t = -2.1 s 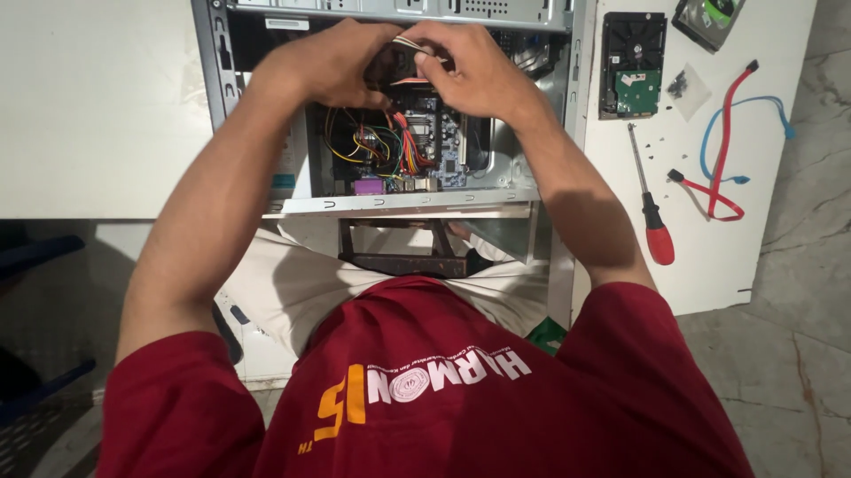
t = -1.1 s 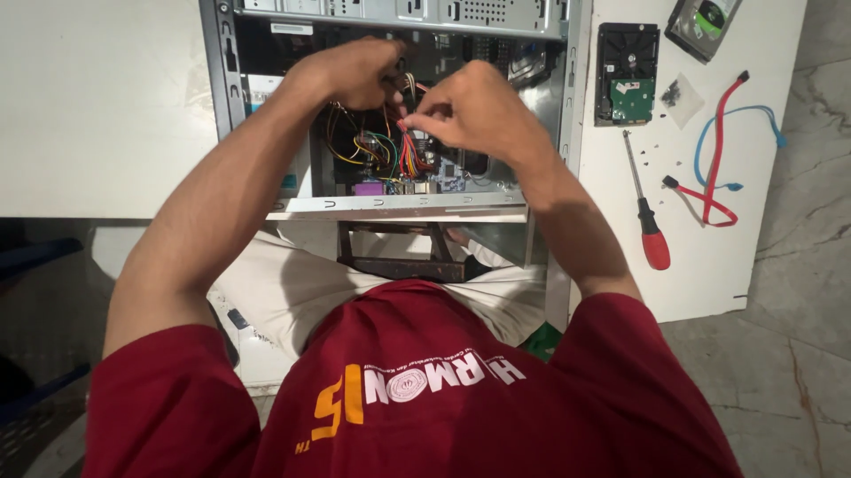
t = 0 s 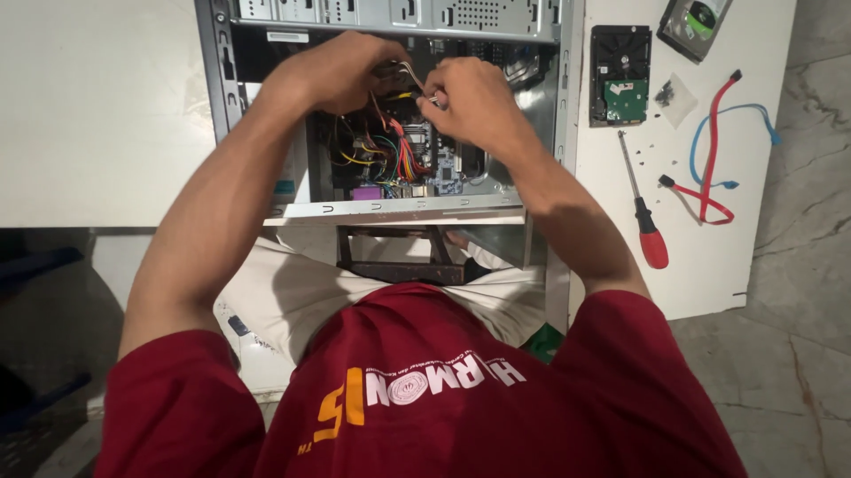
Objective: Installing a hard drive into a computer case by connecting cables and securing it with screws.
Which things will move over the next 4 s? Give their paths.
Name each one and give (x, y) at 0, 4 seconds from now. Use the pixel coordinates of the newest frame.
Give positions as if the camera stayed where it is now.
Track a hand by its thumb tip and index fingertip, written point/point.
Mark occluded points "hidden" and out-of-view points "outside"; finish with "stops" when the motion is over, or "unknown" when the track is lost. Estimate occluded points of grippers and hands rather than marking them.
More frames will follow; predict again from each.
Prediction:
multicolored power cable bundle: (395, 131) (411, 141)
left hand: (385, 84)/(403, 76) (410, 111)/(415, 111)

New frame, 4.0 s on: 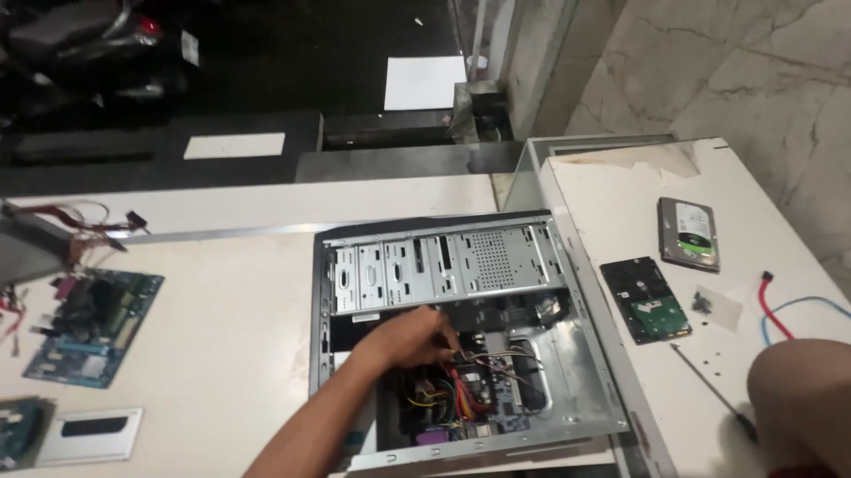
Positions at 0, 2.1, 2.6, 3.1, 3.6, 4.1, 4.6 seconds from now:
left hand: (451, 357)/(456, 356) (450, 360)/(456, 358) (438, 355)/(447, 355) (436, 355)/(447, 356) (438, 360)/(439, 357) (439, 369)/(439, 366) (442, 366)/(436, 365)

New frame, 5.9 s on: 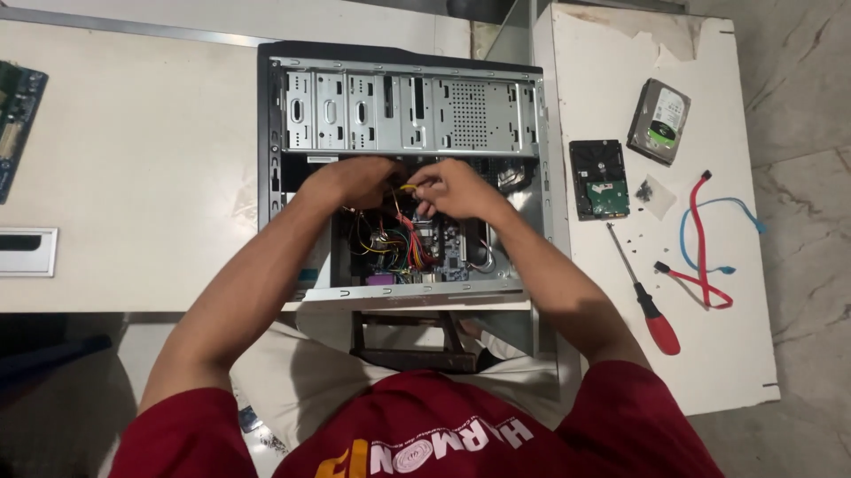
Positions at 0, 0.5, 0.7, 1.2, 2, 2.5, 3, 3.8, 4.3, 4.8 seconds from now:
left hand: (382, 202)/(389, 194) (372, 203)/(383, 196) (378, 204)/(383, 200) (392, 215)/(392, 213) (389, 205)/(392, 204) (390, 221)/(398, 210) (388, 209)/(391, 206) (389, 223)/(390, 217) (391, 216)/(395, 205) (407, 236)/(408, 234)
right hand: (421, 195)/(410, 188) (423, 198)/(414, 193) (429, 201)/(420, 197) (418, 196)/(412, 192) (419, 207)/(404, 210) (411, 210)/(402, 187) (424, 242)/(432, 235) (420, 227)/(424, 225) (414, 224)/(407, 213) (442, 215)/(443, 231)

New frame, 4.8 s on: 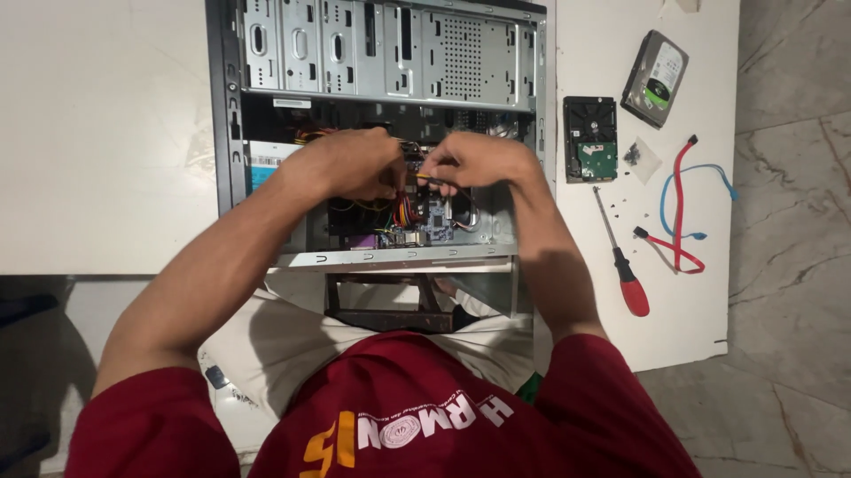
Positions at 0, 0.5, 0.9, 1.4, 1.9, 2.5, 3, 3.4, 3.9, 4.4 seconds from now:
multicolored power cable bundle: (402, 194) (400, 186) (396, 181) (395, 187) (392, 181) (387, 178) (388, 176) (384, 164) stops
left hand: (393, 197)/(395, 194) (385, 213)/(392, 204) (380, 221)/(380, 214) (382, 205)/(374, 204) (389, 204)/(378, 201) (366, 225)/(360, 204) (363, 220)/(370, 210) (366, 225)/(377, 222) (359, 223)/(365, 220) (367, 219)/(377, 218)
right hand: (434, 174)/(434, 192) (423, 177)/(418, 179) (402, 183)/(399, 180) (394, 201)/(393, 188) (402, 203)/(405, 187) (394, 213)/(399, 211) (394, 219)/(401, 214) (402, 213)/(406, 206) (411, 198)/(407, 210) (413, 199)/(409, 207)

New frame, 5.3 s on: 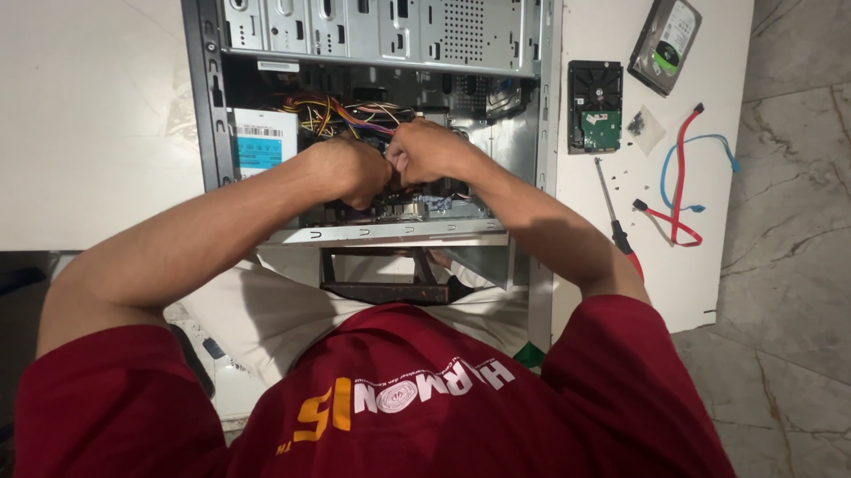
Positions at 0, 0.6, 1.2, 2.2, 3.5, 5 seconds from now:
multicolored power cable bundle: (375, 133) (370, 134) (372, 133) (376, 131) (413, 163) (399, 157)
red-handled screwdriver: (618, 231) (618, 231) (618, 231) (618, 231) (618, 231) (647, 235)
left hand: (358, 201)/(369, 177) (358, 199)/(362, 181) (365, 200)/(360, 178) (364, 193)/(368, 183) (409, 160)/(407, 142) (386, 150)/(387, 114)
right hand: (405, 183)/(405, 182) (399, 184)/(394, 185) (395, 175)/(391, 182) (389, 185)/(394, 169) (475, 176)/(478, 199) (635, 258)/(651, 256)

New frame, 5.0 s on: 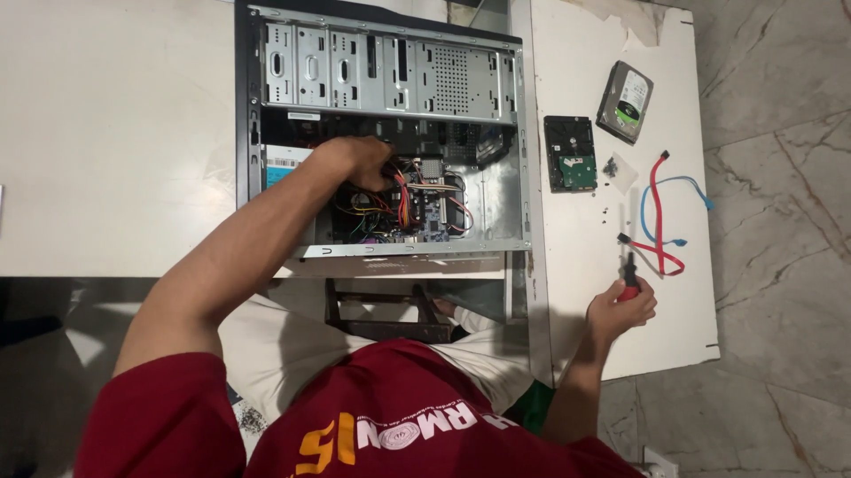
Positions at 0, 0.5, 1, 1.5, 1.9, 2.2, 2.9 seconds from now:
multicolored power cable bundle: (400, 193) (373, 177) stops
red-handled screwdriver: (629, 262) (667, 268) (520, 130) (398, 115) (396, 115) (397, 115) (399, 108)
left hand: (389, 187)/(391, 160) (430, 181)/(441, 157) (319, 71)/(298, 4) (286, 107)/(250, 31) (308, 117)/(252, 32) (307, 116)/(256, 40) (308, 161)/(298, 158)
right hand: (621, 284)/(635, 281) (665, 281)/(653, 268) (507, 154)/(520, 117) (423, 129)/(426, 114) (422, 129)/(426, 114) (422, 127)/(427, 112) (425, 117)/(427, 111)

